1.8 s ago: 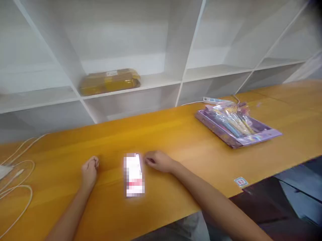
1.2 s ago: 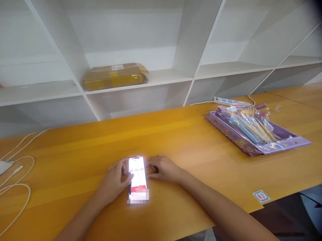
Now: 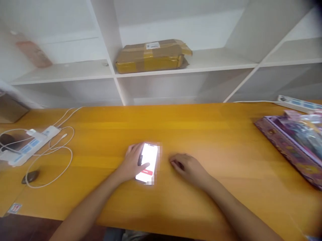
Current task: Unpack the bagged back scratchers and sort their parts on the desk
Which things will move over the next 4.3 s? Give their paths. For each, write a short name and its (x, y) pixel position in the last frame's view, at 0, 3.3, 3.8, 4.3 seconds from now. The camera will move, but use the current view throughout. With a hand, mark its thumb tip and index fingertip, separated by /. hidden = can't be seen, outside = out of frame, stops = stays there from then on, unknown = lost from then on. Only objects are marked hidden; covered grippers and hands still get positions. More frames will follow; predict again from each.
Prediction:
smartphone: (147, 163) hidden hidden (83, 144)
bunch of bagged back scratchers: (308, 131) (308, 131) (308, 131) (307, 140)

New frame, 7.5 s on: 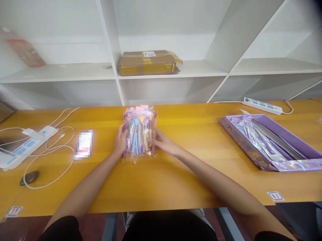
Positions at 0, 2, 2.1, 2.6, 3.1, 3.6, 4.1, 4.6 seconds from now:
bunch of bagged back scratchers: (139, 132) (140, 132) (141, 131) (142, 132) (144, 133) (140, 129) (103, 126) (106, 123)
bunch of bagged back scratchers: (259, 139) outside outside (151, 133) (154, 134) (144, 129) (107, 125) (109, 124)
left hand: (127, 130)/(127, 123) (128, 129)/(128, 123) (128, 129)/(128, 123) (128, 131)/(129, 125) (134, 134)/(131, 123) (133, 136)/(128, 122) (94, 133)/(93, 132) (114, 126)/(108, 120)
right hand: (149, 140)/(150, 128) (297, 121)/(314, 118) (280, 117)/(294, 114) (158, 137)/(158, 128) (161, 137)/(163, 122) (144, 142)/(148, 125) (104, 136)/(107, 121) (140, 142)/(137, 137)

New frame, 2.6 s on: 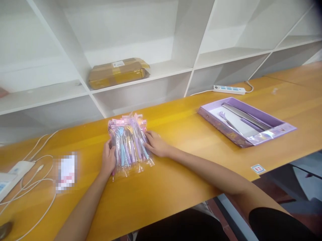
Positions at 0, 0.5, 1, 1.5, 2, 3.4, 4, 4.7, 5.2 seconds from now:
bunch of bagged back scratchers: (128, 143) (130, 143) (126, 140) (87, 146) (89, 144) stops
bunch of bagged back scratchers: (137, 141) (140, 140) (130, 138) (91, 144) (93, 142) (97, 143) stops
purple back scratcher with metal shaft: hidden hidden hidden hidden hidden (155, 164) (150, 166) (150, 165) (161, 127)
purple handle grip: hidden hidden hidden hidden hidden (158, 180) (146, 182) (148, 182) (154, 141)
clear plastic bag: hidden hidden hidden hidden hidden (152, 168) (147, 170) (148, 168) (166, 116)
small purple label card: hidden hidden hidden hidden hidden (149, 139) (153, 141) (152, 139) (175, 96)
left hand: (113, 145)/(113, 138) (120, 147)/(114, 137) (120, 149)/(112, 136) (77, 157)/(77, 156) (98, 144)/(90, 139) (153, 145)/(155, 145) (155, 148)/(157, 152) (155, 148)/(156, 148) (155, 149)/(156, 150)
right hand: (144, 143)/(143, 135) (146, 143)/(145, 128) (132, 152)/(132, 134) (89, 158)/(90, 140) (127, 153)/(124, 150) (155, 140)/(152, 136) (158, 133)/(158, 133) (156, 130)/(159, 133) (174, 95)/(178, 102)

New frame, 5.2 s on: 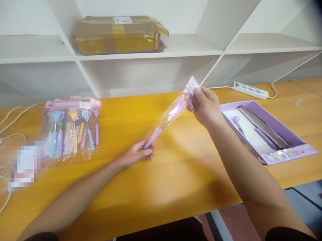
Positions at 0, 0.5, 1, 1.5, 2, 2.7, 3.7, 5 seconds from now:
purple back scratcher with metal shaft: (166, 125) (150, 132) (150, 130) (164, 153) (163, 179) (162, 183) (163, 115) (162, 121)
purple handle grip: (152, 139) (147, 145) (142, 151) (145, 153) (142, 157) (135, 154) (131, 130) (135, 126)
clear plastic bag: (174, 110) (176, 120) (177, 129) (180, 126) (180, 126) (180, 126) (180, 126) (137, 178)
small purple label card: (192, 86) (187, 97) (183, 107) (184, 106) (184, 106) (184, 106) (184, 106) (139, 139)
left hand: (152, 151)/(153, 149) (148, 145)/(143, 154) (148, 141)/(146, 151) (148, 154)/(144, 155) (149, 150)/(137, 153) (139, 144)/(129, 149) (134, 135)/(134, 129) (142, 141)/(141, 140)

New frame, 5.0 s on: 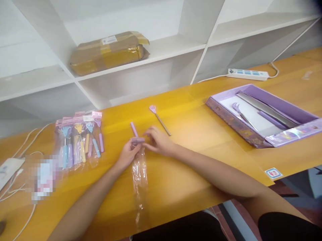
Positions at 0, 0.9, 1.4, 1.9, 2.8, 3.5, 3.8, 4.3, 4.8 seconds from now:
clear plastic bag: (140, 177) (141, 175) (141, 172) (140, 174) (126, 157) (174, 103) (189, 112) (192, 118) (189, 118)
small purple label card: (138, 141) (144, 145) (143, 146) (144, 146) (142, 157) (138, 156) stops
purple back scratcher with metal shaft: hidden hidden hidden hidden (101, 136) (101, 136) (101, 136) (109, 149) (118, 164)
clear plastic bag: hidden hidden hidden hidden (101, 135) (101, 135) (101, 135) (109, 147) (118, 161)
small pink label card: hidden hidden hidden hidden (98, 116) (98, 116) (98, 116) (98, 116) (117, 120)
left hand: (142, 143)/(141, 142) (146, 152)/(145, 153) (146, 153)/(147, 151) (146, 152)/(146, 151) (120, 136)/(119, 140) (130, 138)/(134, 138) (135, 142)/(136, 132) (105, 133)/(100, 128) (119, 147)/(118, 134)
right hand: (143, 146)/(142, 135) (147, 139)/(146, 139) (147, 142)/(145, 142) (146, 140)/(146, 142) (140, 151)/(140, 153) (174, 109)/(180, 107) (188, 113)/(194, 115) (190, 113)/(196, 114) (175, 105)/(175, 108)

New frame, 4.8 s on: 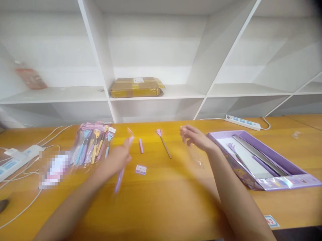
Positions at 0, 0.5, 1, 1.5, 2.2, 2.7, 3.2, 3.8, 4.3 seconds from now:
purple back scratcher with metal shaft: (122, 171) (144, 200) (136, 197) (139, 196) (140, 209) (147, 194) (165, 185) (165, 184) (164, 182)
clear plastic bag: (123, 168) (140, 204) (138, 198) (141, 196) (140, 207) (148, 192) (199, 149) (196, 143) (196, 147)
small pink label card: (130, 133) (141, 146) (156, 166) (157, 166) (164, 154) (147, 171) stops
left hand: (127, 155)/(129, 144) (160, 183)/(154, 170) (157, 176)/(158, 169) (157, 176)/(160, 171) (162, 194)/(166, 187) (160, 189)/(162, 185) (163, 200)/(161, 203) (160, 188)/(161, 199) (161, 185)/(161, 195)
right hand: (180, 131)/(180, 134) (155, 169)/(151, 167) (155, 169)/(160, 163) (162, 163)/(163, 164) (163, 153)/(164, 157) (165, 165)/(168, 167) (212, 124)/(215, 127) (192, 121)/(195, 118) (185, 140)/(185, 133)

